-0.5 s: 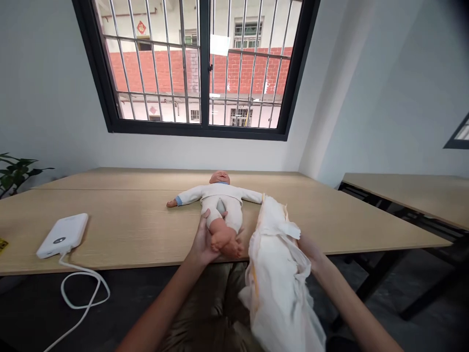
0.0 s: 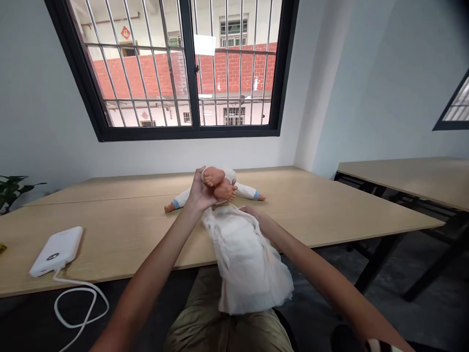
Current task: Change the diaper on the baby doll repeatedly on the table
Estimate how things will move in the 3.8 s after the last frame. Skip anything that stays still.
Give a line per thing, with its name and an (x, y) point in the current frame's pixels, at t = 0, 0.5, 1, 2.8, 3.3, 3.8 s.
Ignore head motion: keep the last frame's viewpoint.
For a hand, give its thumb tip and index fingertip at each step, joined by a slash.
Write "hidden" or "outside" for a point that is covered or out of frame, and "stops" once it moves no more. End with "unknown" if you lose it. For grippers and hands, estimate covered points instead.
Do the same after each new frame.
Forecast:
baby doll in white outfit: (223, 186) (222, 187) (222, 187) (217, 198) stops
white diaper: (240, 252) (220, 239) stops
left hand: (208, 166)/(214, 175) (212, 162)/(217, 172) (211, 166)/(220, 174) (213, 217)/(225, 227) (216, 219)/(226, 221) (191, 219)/(192, 218)

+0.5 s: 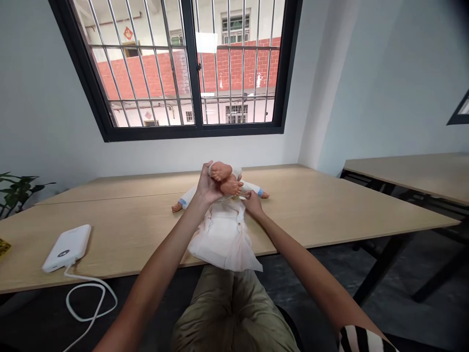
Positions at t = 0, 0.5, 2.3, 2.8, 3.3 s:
baby doll in white outfit: (226, 186) (225, 186) (221, 197) stops
left hand: (215, 161)/(220, 171) (214, 164)/(223, 172) (217, 216)/(229, 225) (219, 217)/(230, 220) (195, 218)/(195, 216)
right hand: (240, 199)/(245, 197) (234, 204)/(234, 205) unknown

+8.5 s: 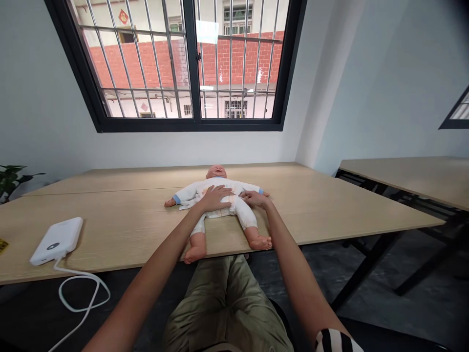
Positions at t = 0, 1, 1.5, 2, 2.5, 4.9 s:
left hand: (231, 204)/(235, 196) (230, 204)/(235, 196) (231, 203)/(235, 195) (236, 206)/(238, 197) (235, 209)/(238, 198) (189, 206)/(185, 203)
right hand: (243, 202)/(241, 200) (244, 199)/(239, 193) (243, 189)/(249, 191) (236, 186)/(240, 189) (232, 189)/(231, 192) (231, 192)/(225, 194)

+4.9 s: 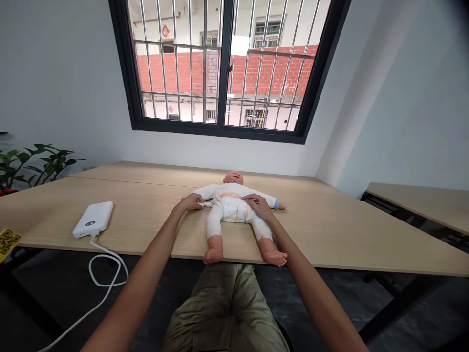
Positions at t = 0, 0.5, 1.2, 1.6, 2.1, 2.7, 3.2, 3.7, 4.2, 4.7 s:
left hand: (205, 208)/(202, 204) (212, 197)/(211, 193) (227, 193)/(224, 192) (224, 192)/(222, 191) (226, 197)/(223, 191) (228, 198)/(220, 196) (228, 197)/(218, 192) (228, 199)/(218, 194) (223, 194)/(216, 195) (221, 196)/(216, 196)
right hand: (247, 200)/(241, 201) (215, 202)/(213, 199) (222, 197)/(226, 190) (230, 195)/(229, 190) (231, 195)/(231, 189) (232, 197)/(230, 190) (231, 196)/(232, 190) (232, 197)/(231, 193) (232, 194)/(229, 195) (234, 193)/(228, 195)

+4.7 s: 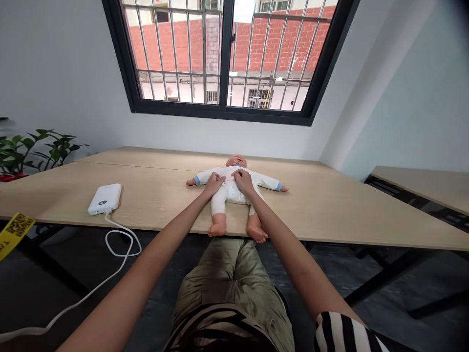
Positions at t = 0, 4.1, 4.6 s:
baby doll in white outfit: (234, 183) (246, 270) (243, 269)
white diaper: (233, 192) (236, 328) (235, 330)
left hand: (224, 177)/(220, 178) (233, 238)/(239, 226) (232, 237)/(244, 228)
right hand: (237, 175)/(232, 176) (266, 270)/(265, 254) (264, 271)/(263, 254)

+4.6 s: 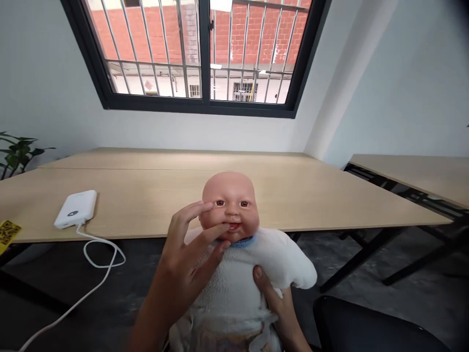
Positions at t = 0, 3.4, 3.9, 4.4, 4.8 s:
baby doll in white outfit: (234, 269) (238, 276) (240, 271) (241, 266) (242, 262)
left hand: (218, 241)/(230, 230) (243, 262)/(208, 224) (244, 263)/(214, 222) (250, 268)/(242, 216) (262, 271)/(272, 231)
right hand: (255, 269)/(254, 251) (259, 293)/(270, 263) unknown

